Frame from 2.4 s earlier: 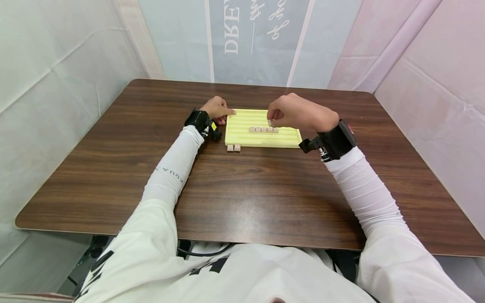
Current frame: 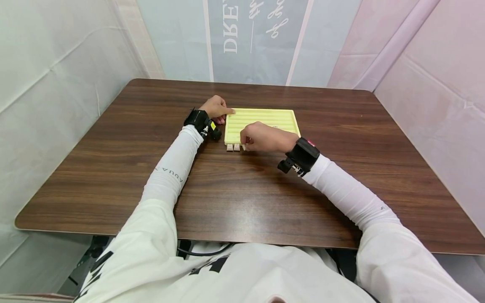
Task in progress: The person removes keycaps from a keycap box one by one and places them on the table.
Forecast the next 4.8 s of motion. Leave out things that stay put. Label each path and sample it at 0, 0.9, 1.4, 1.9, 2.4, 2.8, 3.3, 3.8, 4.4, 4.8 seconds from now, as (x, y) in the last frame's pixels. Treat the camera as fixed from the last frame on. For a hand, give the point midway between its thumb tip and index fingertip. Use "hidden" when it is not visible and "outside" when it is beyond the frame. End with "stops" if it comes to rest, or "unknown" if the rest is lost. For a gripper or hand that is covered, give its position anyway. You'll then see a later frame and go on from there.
right hand: (248, 147) (245, 147) (244, 147) (243, 146) (241, 145) (241, 145) (247, 136) (256, 122) (268, 108) (276, 101)

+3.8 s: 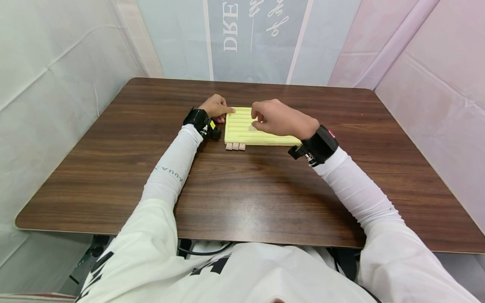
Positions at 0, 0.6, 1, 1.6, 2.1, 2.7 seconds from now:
right hand: (256, 122) (268, 108) (276, 100) (287, 96) (292, 94) (294, 96)

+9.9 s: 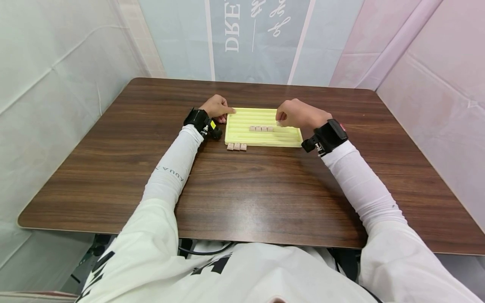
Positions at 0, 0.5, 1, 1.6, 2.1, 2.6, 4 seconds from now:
beige keycap: (278, 124) (279, 121) (281, 118) (283, 115) (283, 115) (282, 118) (266, 125)
right hand: (282, 122) (283, 119) (285, 117) (288, 114) (288, 114) (286, 116) (269, 125)

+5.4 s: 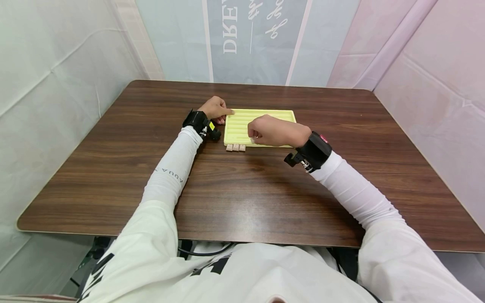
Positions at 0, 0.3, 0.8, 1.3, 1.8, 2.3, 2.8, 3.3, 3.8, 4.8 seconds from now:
beige keycap: (252, 141) (251, 145) (249, 148) stops
right hand: (256, 140) (256, 144) (253, 147) (251, 148) (250, 148) (251, 148) (250, 148) (249, 148) (249, 147) (257, 143)

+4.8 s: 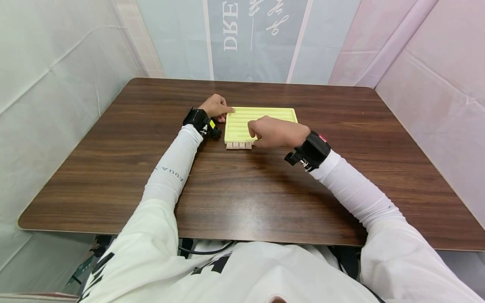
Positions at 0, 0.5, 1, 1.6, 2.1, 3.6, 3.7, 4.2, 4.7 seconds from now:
right hand: (258, 140) (260, 134) (265, 126) (269, 120) (271, 115) (276, 112) (276, 112) (275, 117) (274, 120)

